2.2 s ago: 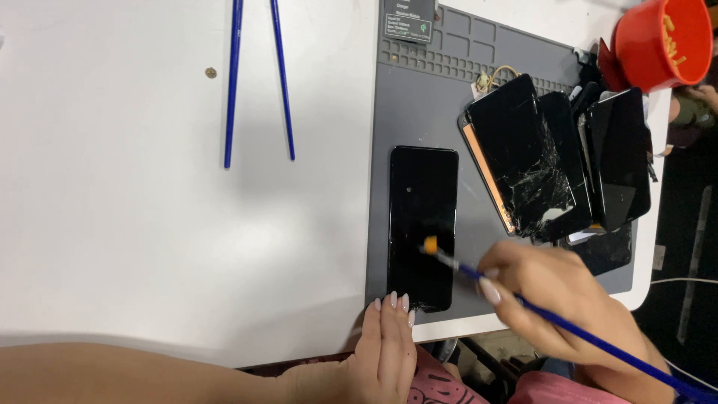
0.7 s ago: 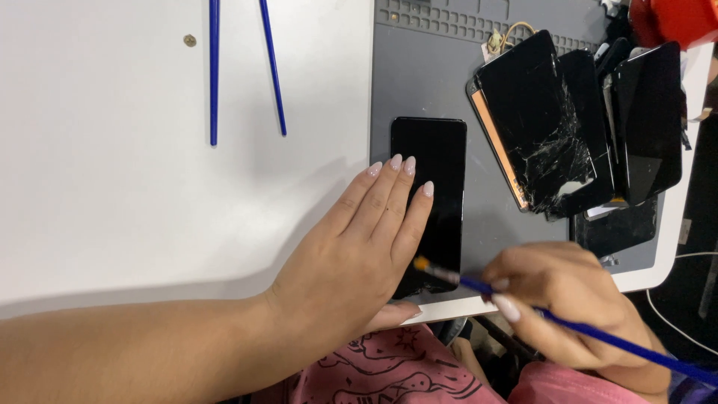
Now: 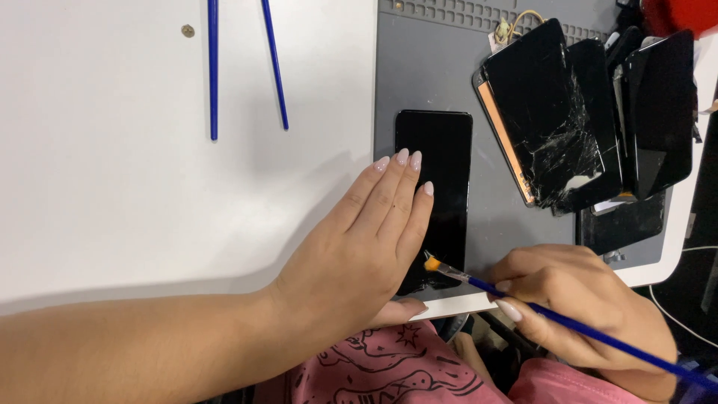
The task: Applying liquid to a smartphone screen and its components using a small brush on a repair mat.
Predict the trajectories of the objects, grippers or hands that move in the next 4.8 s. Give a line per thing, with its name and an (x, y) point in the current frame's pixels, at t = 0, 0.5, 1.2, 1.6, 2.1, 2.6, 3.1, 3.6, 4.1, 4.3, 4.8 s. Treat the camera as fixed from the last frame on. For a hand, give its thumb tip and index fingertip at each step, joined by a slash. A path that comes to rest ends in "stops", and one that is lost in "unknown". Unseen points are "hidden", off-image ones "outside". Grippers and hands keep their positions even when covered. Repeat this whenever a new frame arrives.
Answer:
blue paintbrush with wide flat orange bristles: (572, 325) (567, 354) (567, 332) (583, 331) (603, 322) (592, 309) (584, 277) (575, 245) (631, 214) (586, 201) (610, 194)
left hand: (427, 315)/(428, 185) (428, 317)/(426, 184) (432, 302)/(426, 187) (434, 304)/(428, 187) (434, 304)/(429, 189) (433, 312)/(435, 187) (447, 351)/(452, 314) (424, 339)/(439, 306) (427, 334)/(437, 303) (432, 323)/(440, 298) (428, 327)/(437, 299)
right hand: (513, 307)/(506, 302) (502, 332)/(497, 325) (493, 298)/(495, 299) (522, 307)/(514, 304) (533, 300)/(534, 302) (492, 291)/(500, 290) (502, 272)/(502, 274) (505, 253)/(501, 249) (549, 209)/(555, 229) (504, 203)/(500, 210) (527, 180)/(518, 183)

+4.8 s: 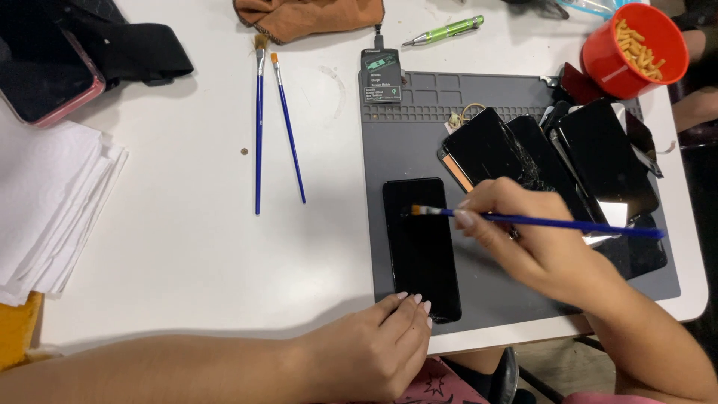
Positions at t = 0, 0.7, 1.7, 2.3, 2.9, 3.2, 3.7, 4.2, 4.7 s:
blue paintbrush with wide flat orange bristles: (533, 222) (505, 185) (550, 207) (530, 215) (349, 133) (332, 113) (327, 117) stops
thin blue paintbrush with small orange bristles: (288, 127) (288, 127) (288, 127) (288, 127) (288, 127) (288, 127) (289, 136) (487, 215) (457, 276)
left hand: (419, 344)/(429, 323) (419, 338)/(427, 321) (418, 330)/(425, 315) (411, 313)/(421, 295) (418, 316)/(421, 309) (415, 315)/(421, 305) (417, 330)/(427, 311) (427, 331)/(431, 314) (422, 341)/(429, 315)
right hand: (466, 218)/(465, 221) (438, 193)/(436, 200) (487, 217)/(513, 240) (463, 225)/(468, 239) (328, 120)/(376, 148) (324, 99)/(303, 93) (306, 105)/(286, 114) (443, 241)/(427, 243) (417, 292)/(406, 281)

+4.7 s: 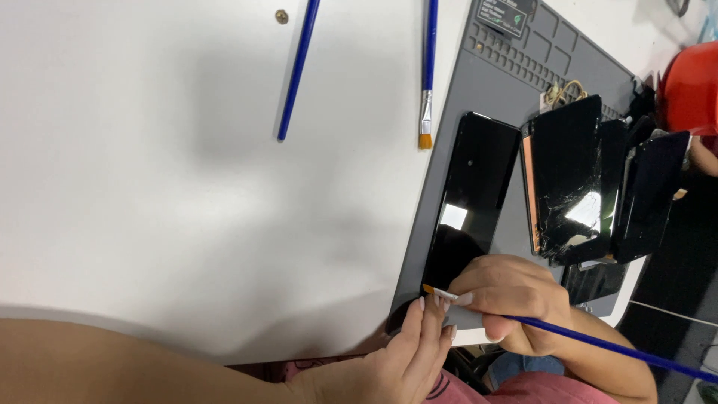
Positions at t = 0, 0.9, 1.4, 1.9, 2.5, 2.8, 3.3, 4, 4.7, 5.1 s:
thin blue paintbrush with small orange bristles: (572, 334) (576, 262) (580, 258) (582, 224) (594, 158) (631, 107) (630, 44) (673, 67) (665, 77) (691, 99)
left hand: (438, 351)/(453, 324) (422, 344)/(445, 318) (435, 343)/(455, 318) (425, 347)/(446, 314) (423, 357)/(447, 323) (425, 354)/(450, 328) (430, 355)/(451, 333) (444, 350)/(458, 329) stops
right hand: (495, 327)/(467, 299) (499, 274)/(472, 263) (496, 262)/(466, 261) (498, 236)/(481, 239) (519, 178)/(499, 188) (555, 131)/(521, 146) (547, 71)/(517, 99) (568, 78)/(561, 110) (579, 85)/(569, 113) (606, 99)/(594, 128)

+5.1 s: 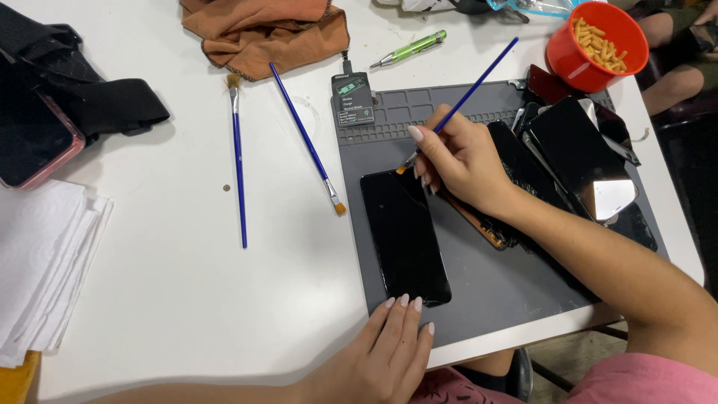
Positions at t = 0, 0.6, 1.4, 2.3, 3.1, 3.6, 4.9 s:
thin blue paintbrush with small orange bristles: (457, 107) (479, 112) (501, 152) (533, 237) (555, 317) (532, 321) (526, 225)
left hand: (423, 348)/(429, 328) (422, 349)/(431, 326) (424, 355)/(433, 325) (423, 345)/(433, 318) (408, 332)/(384, 340) (401, 342)/(379, 332) (404, 338)/(381, 320)
right hand: (414, 131)/(428, 147) (435, 134)/(451, 155) (446, 160)/(461, 187) (473, 244)/(487, 268) (476, 293)/(487, 298) (444, 297)/(451, 299) (473, 232)/(478, 244)

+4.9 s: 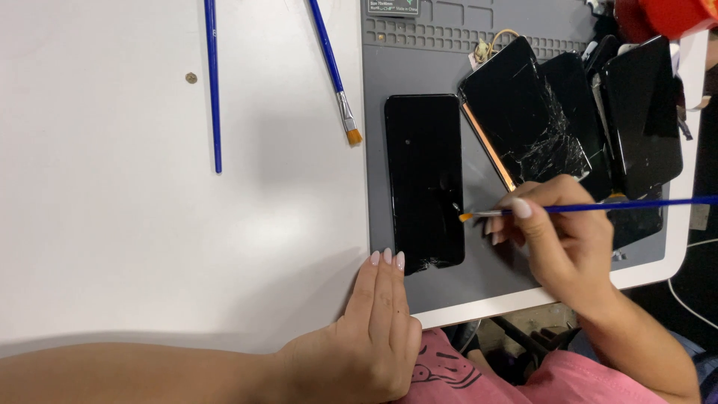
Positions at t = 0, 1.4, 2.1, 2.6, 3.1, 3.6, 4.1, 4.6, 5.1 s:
thin blue paintbrush with small orange bristles: (595, 206) (596, 166) (513, 198) (497, 171) (506, 146) (499, 102) (519, 11) (504, 80) (524, 66)
left hand: (417, 319)/(386, 291) (407, 312)/(387, 288) (410, 314)/(392, 282) (405, 316)/(394, 283) (413, 312)/(390, 283) (410, 317)/(397, 282) (395, 315)/(390, 290) (392, 316)/(381, 296) (419, 303)/(440, 258)
right hand: (519, 202)/(519, 217) (511, 176)/(511, 190) (444, 232)/(454, 249) (432, 209)/(442, 228) (436, 177)/(441, 195) (432, 138)/(441, 156) (436, 42)/(450, 69) (434, 109)/(444, 135) (451, 96)/(461, 120)

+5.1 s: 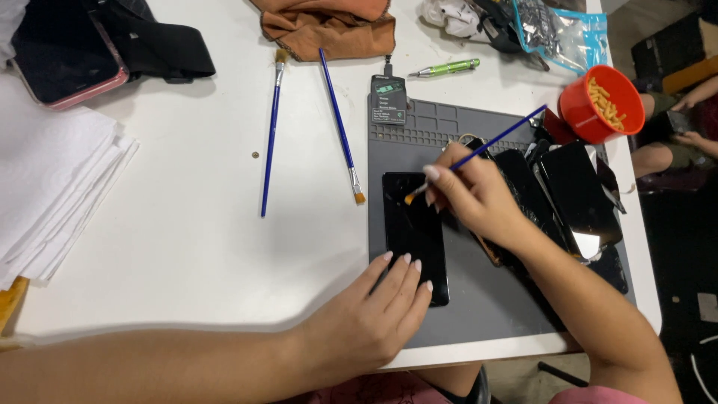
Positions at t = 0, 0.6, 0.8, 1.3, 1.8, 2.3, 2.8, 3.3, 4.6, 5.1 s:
thin blue paintbrush with small orange bristles: (475, 153) (478, 197) (512, 181) (482, 269) (487, 267) (480, 302) (462, 306) (486, 314) (586, 258) (565, 306)
black phone screen panel with grey back and orange flex cable: (415, 239) (415, 239) (415, 239) (415, 239) (415, 239) (415, 239) (418, 233) (433, 238) (427, 278) (416, 260)
left hand: (412, 318)/(428, 285) (425, 313)/(423, 278) (443, 357)/(418, 329) (445, 376)/(402, 359) (442, 340)/(397, 348) (428, 340)/(398, 349) (441, 328)/(422, 355) (433, 298)/(420, 336) (413, 265)/(393, 294) (402, 249)/(396, 274)
right hand: (430, 170)/(439, 185) (447, 227)/(462, 244) (469, 203)/(476, 220) (448, 296)/(454, 312) (451, 291)/(444, 302) (430, 322)/(459, 279) (412, 329)/(451, 287) (442, 298)/(470, 289) (510, 244)/(492, 224) (487, 287)/(475, 285)

